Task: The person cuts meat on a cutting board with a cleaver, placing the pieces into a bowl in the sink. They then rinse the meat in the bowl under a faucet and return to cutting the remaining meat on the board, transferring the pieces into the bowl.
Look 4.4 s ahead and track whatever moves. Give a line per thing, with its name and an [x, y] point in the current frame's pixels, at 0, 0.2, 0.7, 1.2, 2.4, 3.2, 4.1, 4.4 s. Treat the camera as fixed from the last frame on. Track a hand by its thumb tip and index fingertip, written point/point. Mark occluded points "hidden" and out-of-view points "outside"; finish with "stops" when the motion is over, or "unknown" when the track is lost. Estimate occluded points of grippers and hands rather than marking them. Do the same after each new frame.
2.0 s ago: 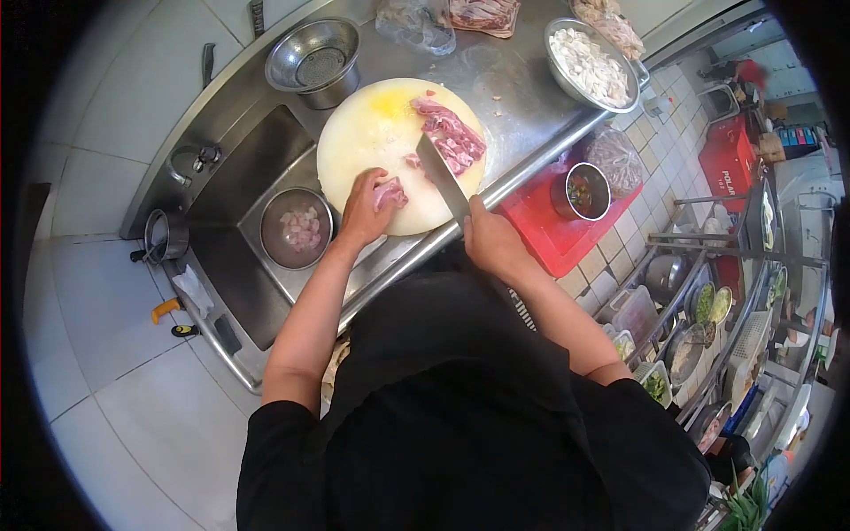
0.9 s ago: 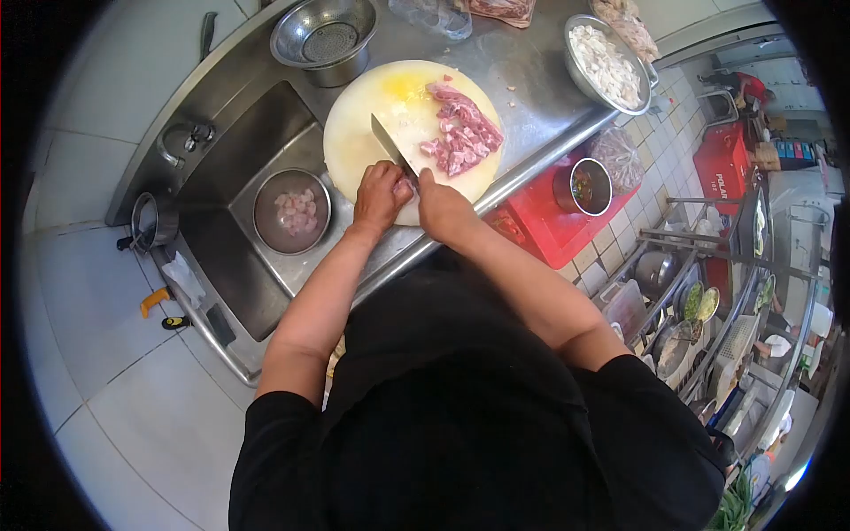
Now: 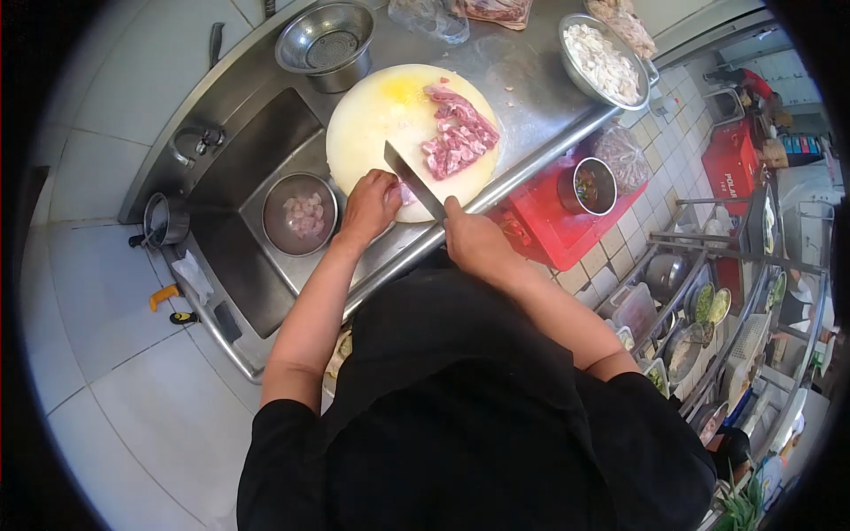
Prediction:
steel cleaver: [416, 183] [414, 188] [420, 196] [430, 208] [416, 192] [383, 169] [438, 178] [415, 181]
right hand: [457, 226]/[458, 217] [457, 229]/[455, 220] [460, 238]/[457, 224] [467, 244]/[467, 233] [455, 229]/[462, 221] [424, 205]/[422, 198] [470, 219]/[474, 211] [452, 218]/[457, 212]

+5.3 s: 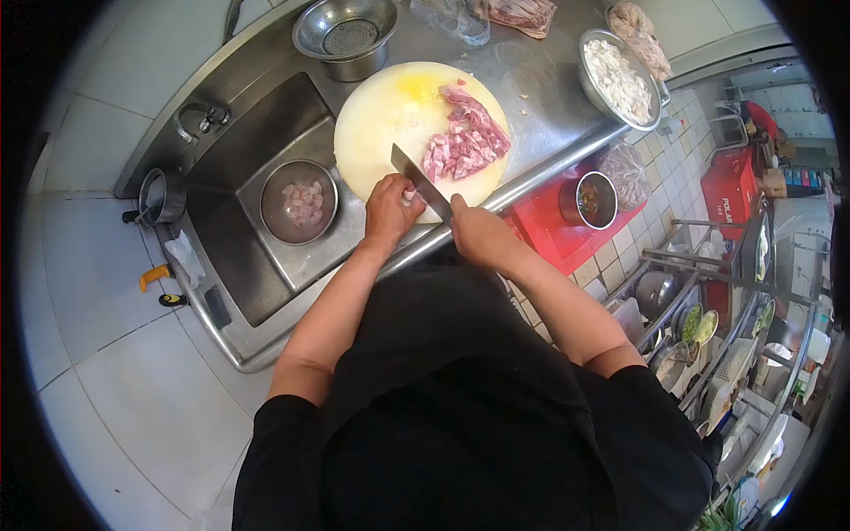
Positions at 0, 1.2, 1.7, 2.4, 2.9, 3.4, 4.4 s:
steel cleaver: [422, 185] [434, 197] [460, 194] [512, 200] [450, 192] [332, 194] [442, 214]
large pile of diced meat: [456, 154] [456, 154] [456, 154] [451, 150] [422, 160] [301, 179] [300, 197]
left hand: [420, 199]/[412, 189] [417, 195]/[410, 182] [373, 170]/[370, 167] [470, 170]/[469, 153] [438, 171]/[430, 157] [302, 164]/[292, 161] [310, 208]/[308, 199]
right hand: [463, 221]/[464, 214] [468, 232]/[467, 225] [486, 238]/[494, 228] [529, 237]/[534, 234] [458, 216]/[458, 213] [338, 207]/[342, 204] [455, 260]/[462, 253]

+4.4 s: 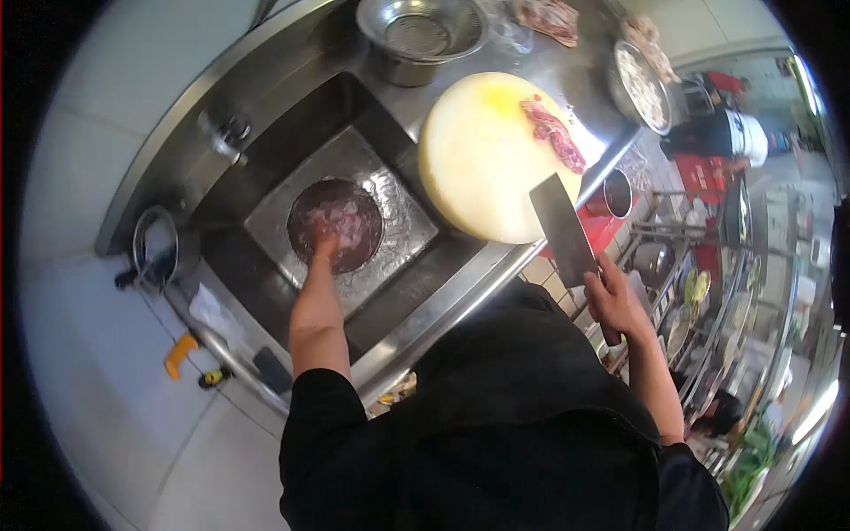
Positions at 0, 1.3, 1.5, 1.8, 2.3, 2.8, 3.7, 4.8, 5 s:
steel cleaver: [564, 235] [610, 190] [626, 187] [615, 199] [579, 178] [565, 165] [572, 194] [570, 206] [566, 190]
long strip of raw meat: [554, 133] [554, 136] [542, 138] [506, 168] [494, 173] [495, 184] stops
left hand: [337, 230]/[330, 219] [553, 136]/[558, 108] [544, 140]/[549, 118] [488, 193]/[496, 173] [526, 175]/[521, 150] [541, 190]/[537, 174] [533, 184]/[529, 171] [533, 185]/[528, 175] [533, 193]/[530, 182]
right hand: [588, 277]/[587, 268] [620, 229]/[616, 220] [634, 224]/[630, 217] [628, 233]/[623, 226] [597, 215]/[593, 206] [589, 204]/[584, 198] [600, 232]/[595, 224] [596, 239]/[590, 230] [591, 227]/[587, 218]

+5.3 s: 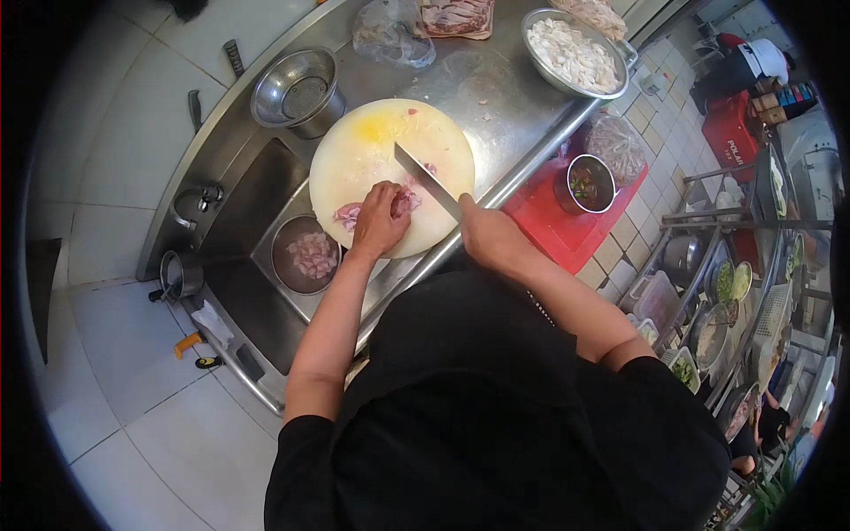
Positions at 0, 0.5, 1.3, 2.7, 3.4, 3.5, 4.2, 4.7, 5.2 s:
steel cleaver: [429, 182] [434, 178] [426, 204] [467, 178] [411, 180] [415, 185] [434, 201] [448, 192] [388, 182]
long strip of raw meat: [376, 208] [375, 210] [375, 214] [379, 185] [393, 209] stops
left hand: [407, 209]/[404, 189] [409, 214]/[404, 197] [412, 213]/[409, 204] [382, 190]/[385, 180] [424, 205]/[419, 194] [421, 204]/[416, 194] [424, 210]/[424, 205] [413, 205]/[410, 191] [408, 208]/[401, 197]
right hand: [472, 222]/[472, 213] [474, 216]/[473, 205] [468, 240]/[465, 229] [493, 211]/[498, 204] [456, 213]/[456, 205] [457, 214]/[459, 206] [478, 237]/[476, 229] [489, 227]/[489, 219] [433, 211]/[432, 202]

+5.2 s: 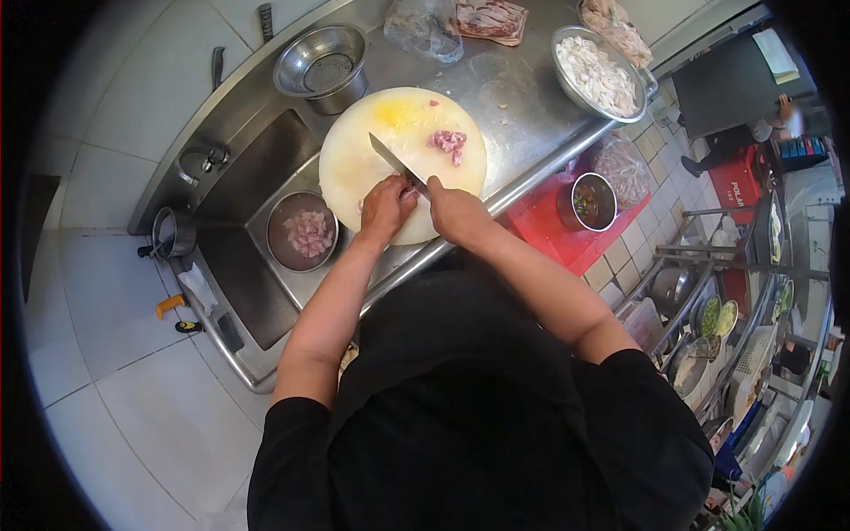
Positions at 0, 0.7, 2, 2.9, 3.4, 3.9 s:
steel cleaver: [401, 167] [439, 198] [423, 149] [457, 183] [398, 171] [398, 169]
right hand: [442, 203]/[441, 193] [477, 237]/[479, 227] [461, 200]/[469, 193] [485, 220]/[489, 213] [439, 211]/[439, 203] [435, 205]/[434, 195]

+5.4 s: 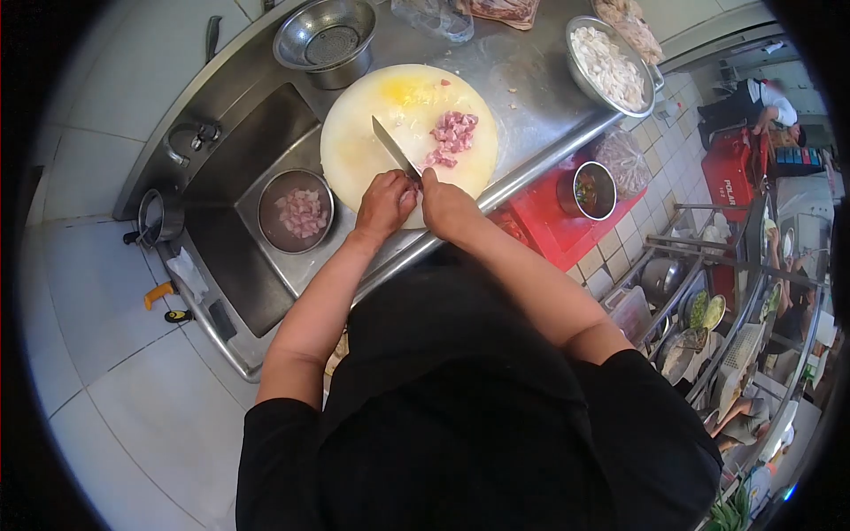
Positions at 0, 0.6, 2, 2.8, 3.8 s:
steel cleaver: [398, 153] [439, 163] [417, 171] [452, 185] [399, 161]
left hand: [414, 194]/[413, 185] [407, 203]/[406, 182] [407, 210]/[406, 195] [405, 205]/[401, 182] [409, 195]/[405, 179]
right hand: [436, 197]/[434, 187] [467, 204]/[474, 201] [447, 203]/[453, 196] [487, 226]/[493, 219] [433, 206]/[434, 194]

